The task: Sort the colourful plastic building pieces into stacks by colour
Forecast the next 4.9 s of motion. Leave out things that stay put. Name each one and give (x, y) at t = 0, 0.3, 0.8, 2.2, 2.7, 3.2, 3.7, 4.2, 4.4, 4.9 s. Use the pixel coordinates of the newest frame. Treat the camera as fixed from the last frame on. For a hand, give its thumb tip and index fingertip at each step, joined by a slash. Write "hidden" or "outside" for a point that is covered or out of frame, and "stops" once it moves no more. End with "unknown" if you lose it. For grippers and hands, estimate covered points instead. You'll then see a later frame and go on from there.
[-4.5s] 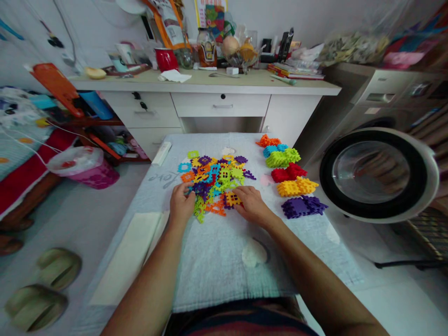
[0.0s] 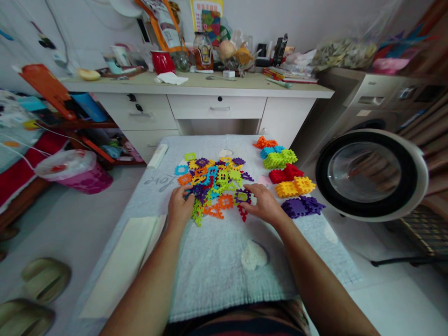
purple square frame piece: (242, 197) (272, 201) (305, 204) hidden hidden hidden hidden hidden hidden hidden
purple square frame piece: (199, 190) (199, 190) (199, 190) (198, 194) (227, 198) (231, 199) (284, 189) (318, 203) (316, 203) hidden
right hand: (243, 203)/(242, 188) (277, 208)/(267, 192) (304, 211)/(292, 197) (201, 204)/(200, 198) (232, 193)/(226, 192) (228, 205)/(228, 193) (288, 199)/(275, 183) (321, 209)/(307, 193) (319, 210)/(305, 194) (300, 202)/(290, 186)

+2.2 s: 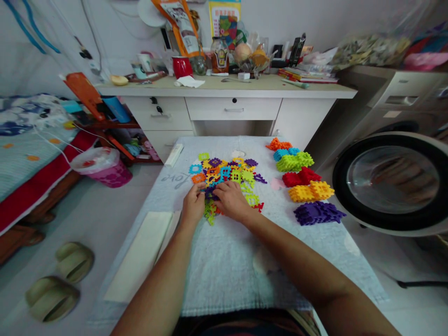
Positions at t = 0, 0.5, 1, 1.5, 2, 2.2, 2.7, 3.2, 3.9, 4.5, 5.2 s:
purple square frame piece: (211, 193) (239, 199) (243, 199) (300, 193) (337, 209) (335, 209) hidden hidden hidden hidden hidden
orange square building piece: (237, 202) (237, 202) (237, 202) (237, 202) (237, 202) (237, 202) (237, 202) (237, 202) (249, 190) (257, 193) (285, 163)
left hand: (203, 193)/(206, 185) (207, 193)/(207, 185) (208, 193)/(207, 186) (207, 193)/(206, 186) (208, 193)/(207, 186) (207, 194)/(206, 186) (207, 194)/(207, 186) (206, 194)/(206, 186) (219, 197)/(213, 184) (221, 225)/(214, 190) (237, 199)/(232, 183)
right hand: (214, 203)/(213, 197) (245, 193)/(238, 192) (240, 206)/(240, 193) (304, 204)/(290, 185) (340, 216)/(324, 199) (338, 217)/(322, 199) (317, 207)/(306, 189) (243, 208)/(242, 195) (253, 188)/(248, 192) (252, 196)/(255, 185) (282, 171)/(279, 155)

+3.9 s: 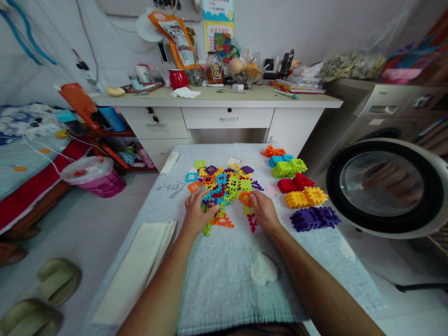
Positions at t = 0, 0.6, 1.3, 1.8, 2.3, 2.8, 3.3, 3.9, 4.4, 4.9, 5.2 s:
orange square building piece: (246, 198) (253, 200) (279, 172) (289, 143) (280, 147) (278, 149) stops
left hand: (216, 206)/(210, 193) (218, 235)/(210, 199) (233, 207)/(228, 191) (209, 185)/(205, 181) (206, 186)/(204, 182) (206, 187)/(202, 181) (205, 187)/(200, 181) (204, 188)/(202, 180) (205, 189)/(204, 181) (205, 189)/(206, 183) (206, 190)/(206, 183)
right hand: (249, 195)/(245, 200) (249, 204)/(251, 193) (276, 179)/(273, 163) (287, 151)/(286, 142) (285, 153)/(279, 146) (282, 154)/(277, 148) (276, 148)/(273, 143) (228, 175)/(223, 170) (225, 174)/(222, 174) (227, 180)/(226, 180) (228, 181)/(225, 182)

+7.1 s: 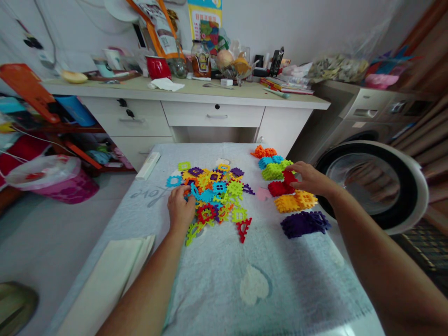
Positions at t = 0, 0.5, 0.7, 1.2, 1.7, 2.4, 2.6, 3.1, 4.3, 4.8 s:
blue square window piece: (220, 188) (220, 188) (220, 188) (220, 188) (220, 183) (229, 185) (237, 171) (278, 150) (277, 159) (277, 159)
blue square building piece: (195, 190) (194, 190) (195, 190) (195, 191) (195, 191) (195, 191) (195, 191) (201, 190) (202, 191) (203, 194)
left hand: (190, 196)/(191, 188) (190, 196)/(191, 188) (190, 196)/(191, 188) (188, 195)/(190, 188) (183, 194)/(186, 188) (185, 195)/(187, 188) (185, 195)/(187, 188) (196, 192)/(195, 190) (186, 191)/(187, 188) (180, 192)/(182, 187)
right hand: (292, 182)/(284, 171) (300, 185)/(291, 177) (299, 185)/(290, 176) (249, 190)/(242, 183) (226, 185)/(222, 185) (229, 192)/(228, 183) (239, 178)/(236, 167) (280, 156)/(274, 150) (246, 168)/(240, 164) (204, 200)/(201, 192)

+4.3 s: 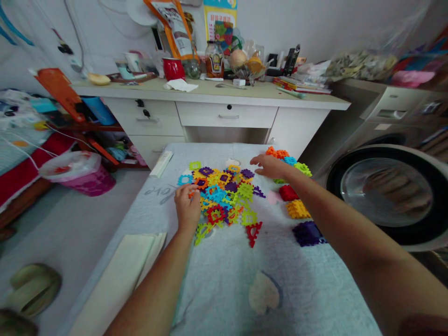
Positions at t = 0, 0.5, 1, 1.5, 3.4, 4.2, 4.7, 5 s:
blue square building piece: (212, 191) (213, 194) (224, 187) (229, 189) hidden hidden hidden hidden
blue solid building piece: (220, 196) (220, 196) (220, 196) (220, 196) (220, 196) (216, 198) (238, 179) (242, 187)
right hand: (257, 170)/(251, 166) (213, 201)/(211, 193) (227, 188)/(222, 189) (228, 196)/(226, 191) (293, 158)/(287, 154) (225, 201)/(213, 198) (241, 177)/(237, 170) (244, 182)/(243, 178)

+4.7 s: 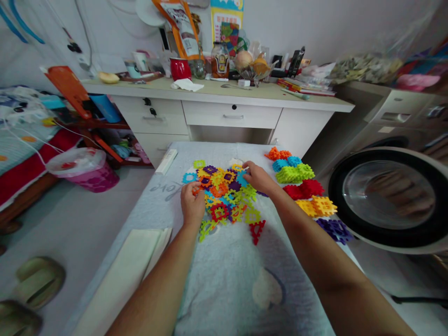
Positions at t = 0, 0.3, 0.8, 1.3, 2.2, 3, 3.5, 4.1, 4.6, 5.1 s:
blue solid building piece: (242, 177) (246, 185) (248, 182) (247, 182) (280, 157) (280, 162) hidden hidden hidden hidden
lime green square building piece: hidden hidden hidden hidden (249, 190) (249, 190) (249, 190) (248, 189) (250, 188) (256, 184)
right hand: (245, 176)/(241, 169) (247, 181)/(247, 177) (247, 187)/(248, 181) (248, 186)/(247, 179) (283, 162)/(277, 153) (286, 165)/(278, 158) (270, 157)/(266, 150) (249, 196)/(246, 183) (251, 192)/(248, 184) (256, 191)/(253, 178)

